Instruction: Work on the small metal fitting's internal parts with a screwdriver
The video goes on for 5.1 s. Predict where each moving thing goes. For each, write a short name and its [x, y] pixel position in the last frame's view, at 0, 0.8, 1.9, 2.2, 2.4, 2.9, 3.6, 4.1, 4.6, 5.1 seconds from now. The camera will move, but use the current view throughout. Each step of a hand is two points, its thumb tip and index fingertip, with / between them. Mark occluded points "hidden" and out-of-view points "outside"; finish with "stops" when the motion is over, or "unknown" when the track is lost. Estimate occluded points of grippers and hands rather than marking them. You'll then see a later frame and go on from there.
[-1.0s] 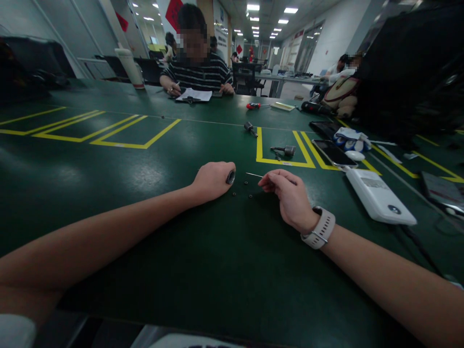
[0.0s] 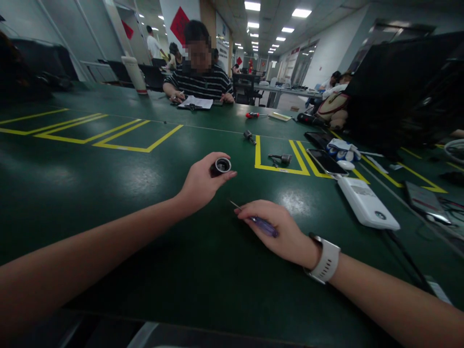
small cylindrical metal fitting: [221, 166] [227, 181] [234, 193] [232, 197] [232, 197] [225, 184] [228, 180] [233, 189] [235, 197] [233, 198]
purple-handled screwdriver: [256, 220] [283, 199] [261, 232] [259, 234] [258, 235] [280, 204] [275, 215] [266, 228] [260, 228] [257, 230]
tiny dark metal gear: [245, 187] [245, 187] [245, 187] [245, 187] [245, 187] [245, 187] [250, 219] hidden hidden hidden
left hand: [236, 174]/[231, 161] [229, 188]/[233, 173] [237, 201]/[242, 183] [238, 198]/[241, 186] [238, 197]/[242, 186] [232, 191]/[228, 176] [231, 185]/[231, 172] [238, 193]/[237, 181] [239, 197]/[242, 187] [239, 198]/[240, 187]
right hand: [250, 223]/[237, 219] [276, 188]/[275, 203] [250, 232]/[243, 229] [247, 235]/[241, 233] [247, 234]/[241, 232] [271, 198]/[267, 211] [261, 210]/[263, 225] [256, 229]/[251, 231] [248, 229]/[242, 227] [246, 231]/[240, 229]

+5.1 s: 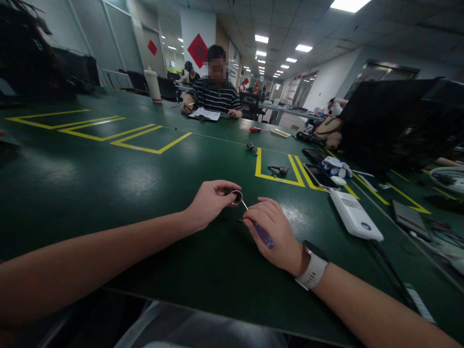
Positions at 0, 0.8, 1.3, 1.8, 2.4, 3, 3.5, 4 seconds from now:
small cylindrical metal fitting: [236, 197] [232, 185] [233, 186] [233, 188] [237, 195] [235, 199] [235, 197] [228, 188]
purple-handled screwdriver: [256, 224] [270, 206] [269, 212] [263, 217] [255, 220] [253, 224] [252, 223] [259, 213]
tiny dark metal gear: [239, 220] [239, 220] [243, 222] [241, 198] hidden hidden hidden hidden
left hand: [242, 197]/[243, 189] [237, 193]/[233, 177] [236, 190]/[237, 177] [236, 193]/[236, 181] [239, 199]/[242, 187] [237, 197]/[242, 191] [238, 195]/[242, 191] [234, 199]/[236, 183]
right hand: [246, 224]/[241, 222] [265, 197]/[263, 210] [257, 207]/[257, 222] [253, 217]/[249, 221] [247, 223]/[241, 221] [244, 225]/[239, 223] [244, 224]/[239, 223] [251, 214]/[246, 217]

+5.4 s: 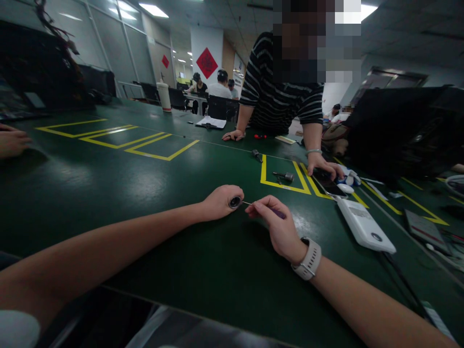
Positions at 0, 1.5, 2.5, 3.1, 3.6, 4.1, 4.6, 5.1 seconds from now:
right hand: [255, 205]/[253, 209] [260, 202]/[262, 208] [261, 203]/[258, 211] [251, 208]/[246, 211] [249, 208]/[244, 210] stops

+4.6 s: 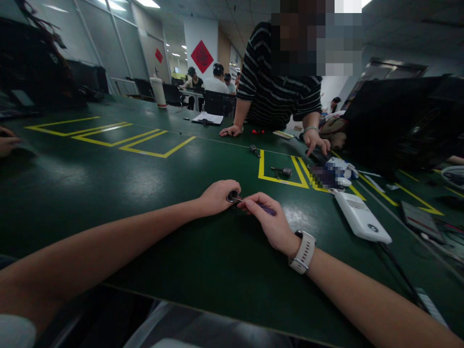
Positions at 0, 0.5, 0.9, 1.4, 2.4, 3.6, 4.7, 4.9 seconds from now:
right hand: [247, 202]/[242, 205] [246, 202]/[240, 205] [254, 198]/[246, 204] [247, 202]/[244, 211] [256, 195]/[254, 203] [256, 198]/[247, 202] [258, 195]/[253, 201] [253, 199]/[247, 206]

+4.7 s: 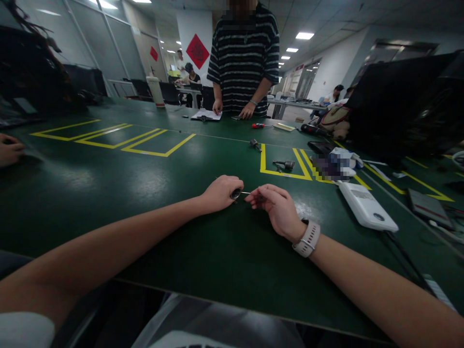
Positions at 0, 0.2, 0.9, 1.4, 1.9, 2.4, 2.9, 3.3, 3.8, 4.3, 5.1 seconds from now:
small cylindrical metal fitting: [236, 193] [236, 194] [238, 196] [237, 195] [232, 185] [236, 194] [227, 172] [211, 160] [240, 197] [245, 215] [250, 225]
purple-handled screwdriver: [260, 195] [263, 198] [262, 196] [266, 196] [265, 196] [265, 195] [254, 193] [251, 245] [297, 216] [293, 222] [305, 257]
left hand: [236, 194]/[238, 196] [236, 194]/[237, 196] [239, 194]/[238, 198] [237, 194]/[237, 197] [238, 189]/[236, 187] [243, 198]/[243, 197] [241, 180]/[230, 176] [232, 163]/[223, 166] [243, 206]/[245, 187] [251, 225]/[249, 204] [257, 234]/[253, 213]
right hand: [259, 188]/[254, 195] [255, 192]/[248, 199] [259, 187]/[256, 194] [264, 189]/[261, 197] [255, 189]/[256, 199] [255, 189]/[255, 199] [245, 194]/[242, 190] [246, 242]/[235, 246] [287, 211]/[279, 223] [279, 217]/[280, 233] [288, 255]/[278, 259]

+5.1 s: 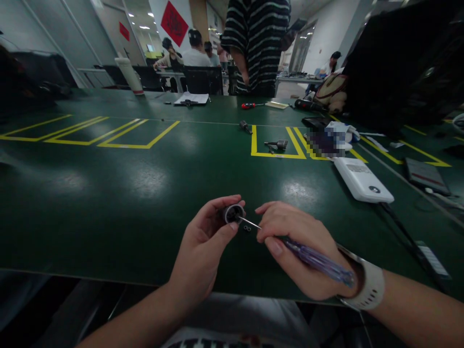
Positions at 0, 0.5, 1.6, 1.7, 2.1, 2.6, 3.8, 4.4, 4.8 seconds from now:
small cylindrical metal fitting: [233, 215] [239, 220] [238, 224] [238, 225] [238, 226] [221, 206] [240, 216] [237, 222] [238, 224]
purple-handled screwdriver: [290, 246] [280, 259] [287, 278] [287, 278] [295, 261] [280, 206] [292, 258] [287, 274] [284, 270]
left hand: [241, 223]/[236, 201] [245, 225]/[244, 209] [243, 221]/[245, 216] [243, 221]/[245, 216] [242, 220]/[245, 216] [235, 216]/[224, 193] [249, 226]/[243, 203] stops
right hand: [271, 244]/[259, 250] [264, 252]/[252, 262] [270, 264]/[258, 271] [269, 265]/[257, 272] [277, 250]/[267, 262] [264, 205]/[267, 217] [270, 248]/[259, 254] [267, 258]/[256, 268] [264, 257]/[255, 265]

